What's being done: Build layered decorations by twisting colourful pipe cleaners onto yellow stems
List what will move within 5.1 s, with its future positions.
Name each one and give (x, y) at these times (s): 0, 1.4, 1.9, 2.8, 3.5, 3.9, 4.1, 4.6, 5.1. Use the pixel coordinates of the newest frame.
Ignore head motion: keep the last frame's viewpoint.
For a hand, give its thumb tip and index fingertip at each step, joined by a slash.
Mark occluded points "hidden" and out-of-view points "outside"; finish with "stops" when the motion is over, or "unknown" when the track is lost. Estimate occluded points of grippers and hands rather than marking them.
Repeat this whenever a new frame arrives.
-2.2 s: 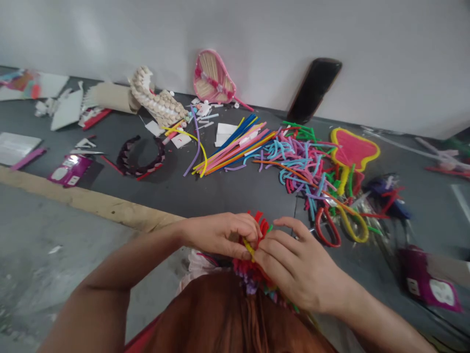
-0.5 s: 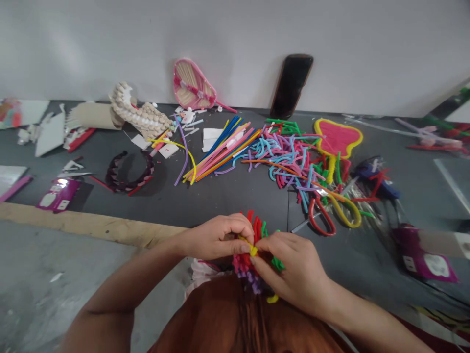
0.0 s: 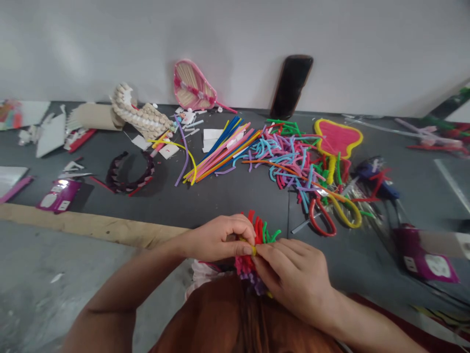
multicoloured pipe cleaner decoration: (253, 257) (257, 263) (256, 262) (252, 263) (246, 264) (246, 262) (246, 262) (252, 277) (254, 280)
left hand: (259, 253)/(249, 254) (255, 268)/(252, 258) (244, 270)/(253, 257) (250, 256)/(248, 255) (257, 254)/(247, 254) (251, 247)/(247, 249) (253, 255)/(245, 250) (249, 271)/(244, 263) (247, 268)/(245, 271)
right hand: (257, 252)/(256, 257) (260, 256)/(266, 268) (261, 262)/(267, 265) (262, 257)/(270, 261) (263, 260)/(255, 258) (261, 266)/(251, 254) (257, 266)/(251, 255) (250, 279)/(250, 283) (252, 285)/(245, 285)

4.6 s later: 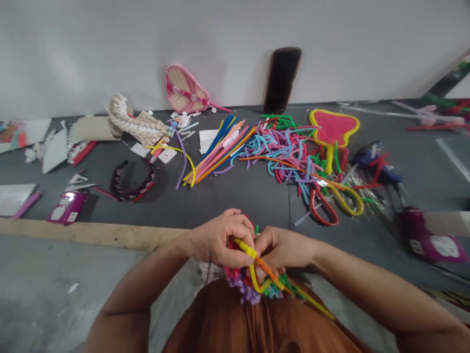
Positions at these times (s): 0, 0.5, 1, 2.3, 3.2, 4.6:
right hand: (252, 273)/(254, 277) (255, 279)/(249, 279) (263, 244)/(264, 251) (285, 274)/(267, 257) (258, 262)/(261, 263) (266, 285)/(263, 280)

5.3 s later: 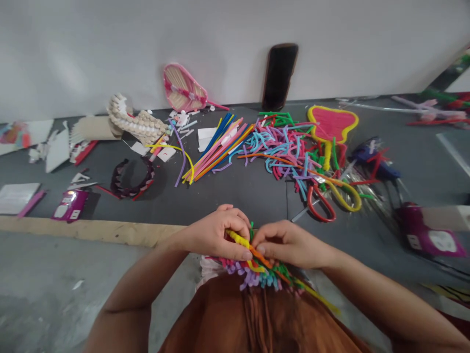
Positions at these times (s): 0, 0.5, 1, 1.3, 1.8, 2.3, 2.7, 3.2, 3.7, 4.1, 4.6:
multicoloured pipe cleaner decoration: (257, 269) (254, 270) (256, 266) (256, 266) (248, 262) (249, 262) (259, 268) (260, 273) (256, 265) (252, 258) (248, 258)
left hand: (251, 263)/(243, 250) (255, 265)/(249, 255) (247, 254)/(246, 251) (252, 259)/(247, 254) (252, 253)/(248, 251) (251, 261)/(243, 250) (250, 256)/(244, 248) (250, 257)/(245, 254) (250, 255)/(245, 252) stops
right hand: (256, 248)/(256, 257) (252, 273)/(248, 269) (255, 254)/(256, 253) (260, 244)/(266, 253) (263, 268)/(253, 263) (263, 270)/(254, 264) (256, 257)/(254, 261) (261, 261)/(252, 270) (256, 243)/(259, 249) (263, 247)/(261, 249) (264, 267)/(254, 258)

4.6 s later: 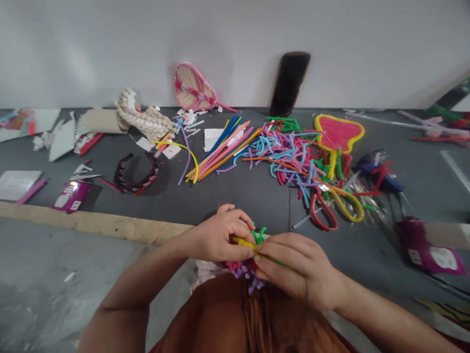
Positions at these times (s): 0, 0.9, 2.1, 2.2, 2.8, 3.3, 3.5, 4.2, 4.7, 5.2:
multicoloured pipe cleaner decoration: (250, 262) (255, 262) (252, 238) (249, 242) (243, 239) (243, 231) (244, 233) (248, 233) (243, 245) (241, 224)
left hand: (253, 255)/(251, 256) (257, 254)/(250, 254) (254, 222)/(257, 224) (253, 234)/(259, 219) (244, 216)/(247, 215) (239, 204)/(240, 210) (241, 207)/(242, 210) (243, 208)/(244, 209) (231, 238)/(243, 226) (197, 222)/(206, 187)
right hand: (267, 272)/(258, 262) (258, 260)/(260, 258) (270, 240)/(267, 221) (267, 237)/(263, 227) (244, 214)/(251, 220) (241, 204)/(248, 213) (240, 204)/(248, 212) (242, 206)/(250, 208) (252, 239)/(255, 243) (253, 246)/(247, 251)

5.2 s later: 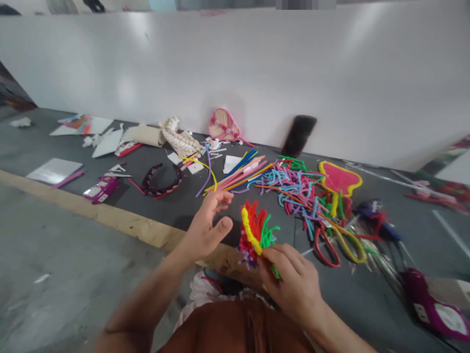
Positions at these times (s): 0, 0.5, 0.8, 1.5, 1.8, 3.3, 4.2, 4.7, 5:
multicoloured pipe cleaner decoration: (256, 235) (243, 247) (255, 255) (263, 248) (261, 250) (233, 235) (228, 236) (232, 236) (236, 233)
yellow pipe cleaner: (209, 168) (209, 168) (209, 168) (209, 168) (209, 168) (209, 168) (226, 152) (251, 121) (284, 154)
purple pipe cleaner: (209, 173) (209, 173) (209, 173) (209, 173) (209, 173) (209, 173) (249, 169) (247, 177) (247, 177)
left hand: (230, 219)/(233, 197) (223, 244)/(216, 212) (232, 244)/(228, 210) (232, 232)/(251, 232) (234, 244)/(245, 254) (216, 209)/(224, 214) (212, 212)/(224, 215) (222, 207)/(229, 212) (230, 201)/(233, 207)
right hand: (265, 257)/(260, 260) (256, 219)/(246, 214) (248, 225)/(243, 224) (258, 217)/(252, 217) (252, 208)/(244, 201) (231, 167)/(224, 155) (219, 148)/(219, 135) (251, 102)/(254, 89) (260, 131)/(262, 129)

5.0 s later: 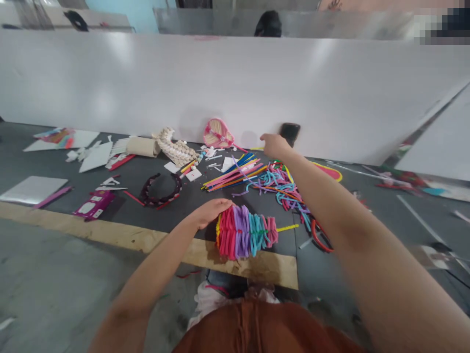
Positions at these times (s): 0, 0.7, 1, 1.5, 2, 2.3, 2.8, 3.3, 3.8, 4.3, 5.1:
multicoloured pipe cleaner decoration: (245, 232) (264, 225) (260, 222) (262, 220) (260, 221) (258, 220) (260, 217) stops
yellow pipe cleaner: (278, 157) (308, 216) (304, 224) (303, 218) (301, 219) (302, 215) (300, 213) (299, 215) (296, 216) (297, 216) (299, 224)
left hand: (237, 202)/(238, 209) (253, 227)/(257, 217) (253, 224)/(257, 223) (257, 219)/(258, 220) (259, 221)/(259, 217) (256, 223)/(258, 212) (253, 219)/(259, 213) (253, 220)/(257, 214) stops
right hand: (255, 138)/(257, 136) (297, 214)/(290, 211) (275, 230)/(268, 232) (268, 224)/(271, 234) (267, 225)/(265, 229) (267, 218)/(265, 223) (267, 221)/(266, 228) (263, 223)/(262, 228) (262, 230)/(257, 229) (264, 226)/(259, 225) (261, 231)/(261, 235)

